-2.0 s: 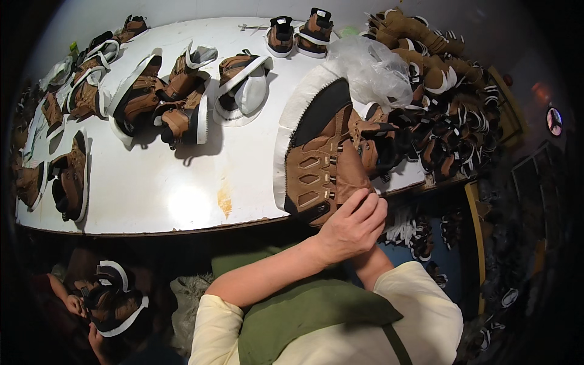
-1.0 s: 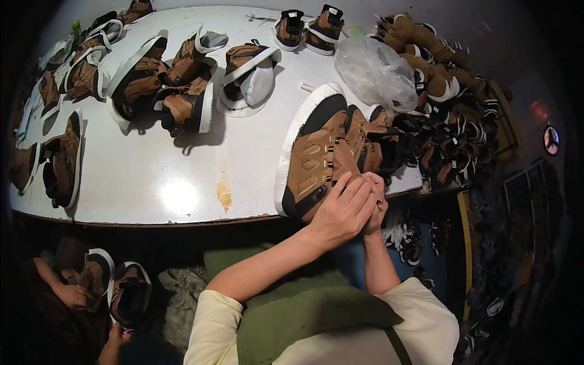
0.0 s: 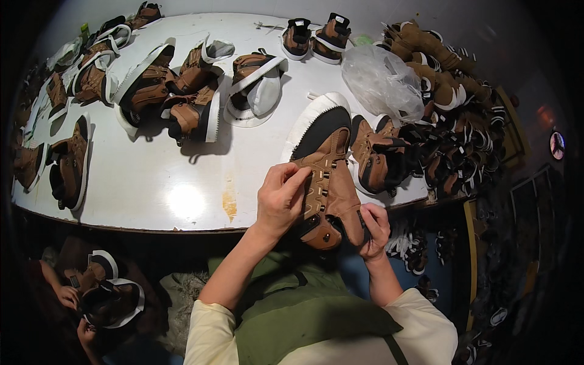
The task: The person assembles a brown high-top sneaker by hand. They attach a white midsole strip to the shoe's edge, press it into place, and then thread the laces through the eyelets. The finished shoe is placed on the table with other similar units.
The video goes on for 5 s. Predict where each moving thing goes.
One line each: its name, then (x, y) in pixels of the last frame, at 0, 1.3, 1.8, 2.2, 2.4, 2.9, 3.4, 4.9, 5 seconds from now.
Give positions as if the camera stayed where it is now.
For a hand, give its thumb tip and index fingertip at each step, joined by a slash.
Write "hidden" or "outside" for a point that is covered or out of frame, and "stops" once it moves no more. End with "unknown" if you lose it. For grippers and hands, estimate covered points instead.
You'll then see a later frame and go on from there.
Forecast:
brown high-top sneaker upper with black toe and white edge: (324, 173) (319, 176) (313, 178) (310, 179) (311, 179) (309, 181) (309, 183) (306, 193) (304, 194)
left hand: (300, 183)/(306, 169) (299, 179)/(298, 175) (289, 182)/(287, 179) (290, 185)/(289, 180) (295, 188)/(293, 181) (289, 188)/(288, 183) (291, 191)/(290, 186) (288, 206)/(287, 203) (288, 207)/(287, 203)
right hand: (357, 226)/(359, 206) (355, 234)/(351, 213) (354, 232)/(350, 210) (353, 228)/(351, 210) (353, 228)/(351, 210) (352, 230)/(350, 213) (351, 234)/(348, 219) (355, 230)/(358, 212) (354, 231)/(359, 213)

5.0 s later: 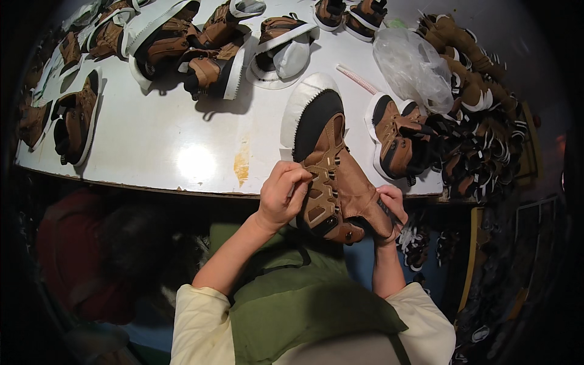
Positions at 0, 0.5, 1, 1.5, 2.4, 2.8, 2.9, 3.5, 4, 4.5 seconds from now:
left hand: (305, 177)/(306, 172) (312, 179)/(315, 171) (306, 186)/(313, 177) (309, 188)/(315, 173) (312, 180)/(313, 173) (310, 184)/(311, 176) (308, 184)/(310, 177) (305, 192)/(309, 179) (307, 190)/(312, 175) (311, 190)/(316, 173)
right hand: (371, 214)/(379, 196) (367, 217)/(380, 199) (366, 217)/(380, 198) (369, 216)/(382, 196) (369, 217)/(381, 197) (370, 216)/(380, 198) (370, 215)/(379, 196) (373, 214)/(380, 194) (378, 209)/(382, 192) (392, 204)/(382, 186)

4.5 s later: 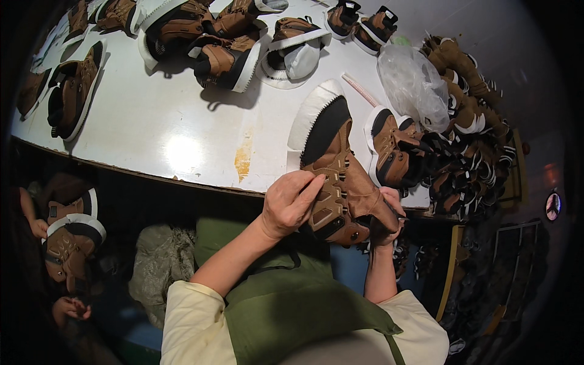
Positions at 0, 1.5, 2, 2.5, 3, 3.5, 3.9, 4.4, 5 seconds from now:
brown high-top sneaker upper with black toe and white edge: (332, 170) (333, 171) (325, 167) (324, 167) (325, 166) (325, 166) (326, 166) (325, 171) (323, 181)
left hand: (314, 192)/(321, 176) (318, 162)/(318, 155) (308, 150)/(306, 145) (310, 153)/(308, 147) (309, 149)/(304, 145) (310, 151)/(306, 148) (313, 155)/(311, 147) (311, 158)/(307, 155) (303, 160)/(301, 163)
right hand: (388, 213)/(379, 195) (384, 199)/(379, 184) (382, 185)/(373, 173) (386, 181)/(375, 167) (384, 181)/(375, 167) (387, 175)/(376, 162) (386, 176)/(377, 162) (383, 177)/(375, 164) (378, 173)/(367, 155)

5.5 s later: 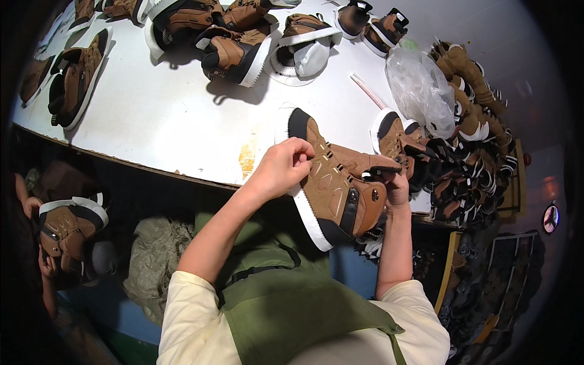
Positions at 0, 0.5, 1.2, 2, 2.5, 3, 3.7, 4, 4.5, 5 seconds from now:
brown high-top sneaker upper with black toe and white edge: (329, 182) (328, 182) (320, 184) (321, 187) (325, 188) (300, 192) (293, 198) stops
small metal thread snips: hidden (422, 172) (357, 168) (350, 148) (352, 147) (342, 155) (324, 170) stops
left hand: (311, 160)/(308, 157) (311, 158)/(307, 158) (310, 160)/(306, 160) (293, 165)/(292, 162) (303, 182)/(292, 158) (298, 171)/(298, 147) (294, 173)/(298, 151) stops
right hand: (383, 174)/(377, 156) (408, 174)/(404, 151) (336, 171)/(346, 160) (330, 163)/(330, 149) (334, 160)/(333, 149) (350, 155)/(333, 142) (324, 178)/(322, 157) (323, 176)/(320, 157) stops

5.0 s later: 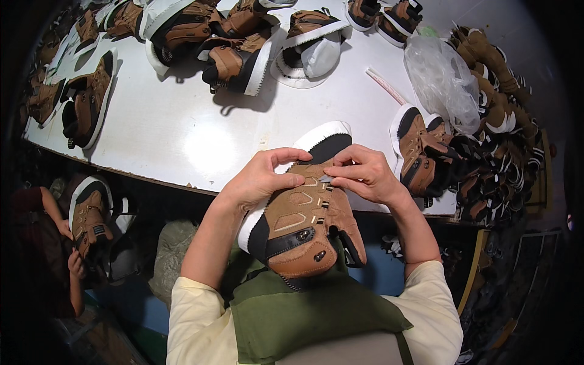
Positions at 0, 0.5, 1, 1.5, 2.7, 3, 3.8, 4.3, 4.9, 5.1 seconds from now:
small metal thread snips: (329, 178) (329, 178) (330, 180) (331, 179) (333, 178) (332, 178) (328, 178) (336, 174) (340, 158) (336, 162)
left hand: (305, 183)/(310, 160) (302, 182)/(307, 162) (305, 183)/(309, 162) (313, 183)/(320, 171) (316, 179)/(314, 174) (315, 179)/(313, 174) (315, 179)/(312, 174) (308, 166)/(304, 164) (318, 177)/(316, 171) (312, 174)/(310, 172)
right hand: (333, 182)/(327, 169) (333, 181)/(330, 171) (334, 182)/(332, 174) (336, 182)/(334, 172) (336, 182)/(333, 172) (336, 182)/(331, 172) (333, 181)/(327, 169) (340, 179)/(334, 171) (342, 163)/(335, 157) (341, 168)/(335, 158)

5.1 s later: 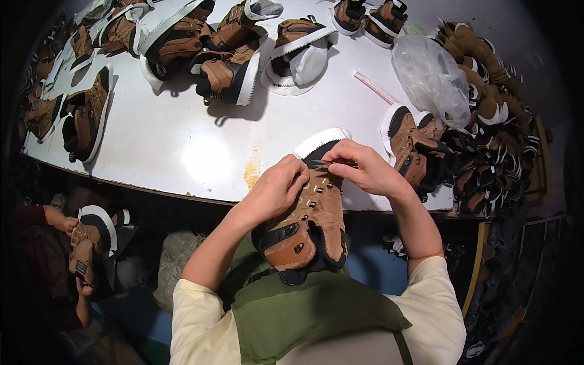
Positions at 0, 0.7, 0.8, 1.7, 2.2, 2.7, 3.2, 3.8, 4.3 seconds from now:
brown high-top sneaker upper with black toe and white edge: (306, 206) (304, 207) (304, 207) (303, 208) (301, 209) (311, 208) (329, 210) stops
small metal thread snips: (327, 164) (317, 177) (316, 177) (315, 179) (349, 143) (365, 155) (396, 256) (383, 279) (383, 279)
left hand: (304, 177)/(303, 175) (302, 175)/(300, 175) (303, 175)/(300, 176) (303, 173)/(300, 173) (227, 239)/(220, 245) (303, 188)/(300, 180) (308, 187)/(321, 184) (301, 195)/(316, 187) (301, 194)/(321, 186)
right hand: (332, 169)/(326, 161) (322, 183)/(315, 172) (320, 184)/(314, 173) (320, 183)/(315, 174) (345, 150)/(335, 139) (355, 151)/(339, 154) (367, 262)/(388, 217) (364, 263)/(374, 243) (363, 259)/(372, 242)

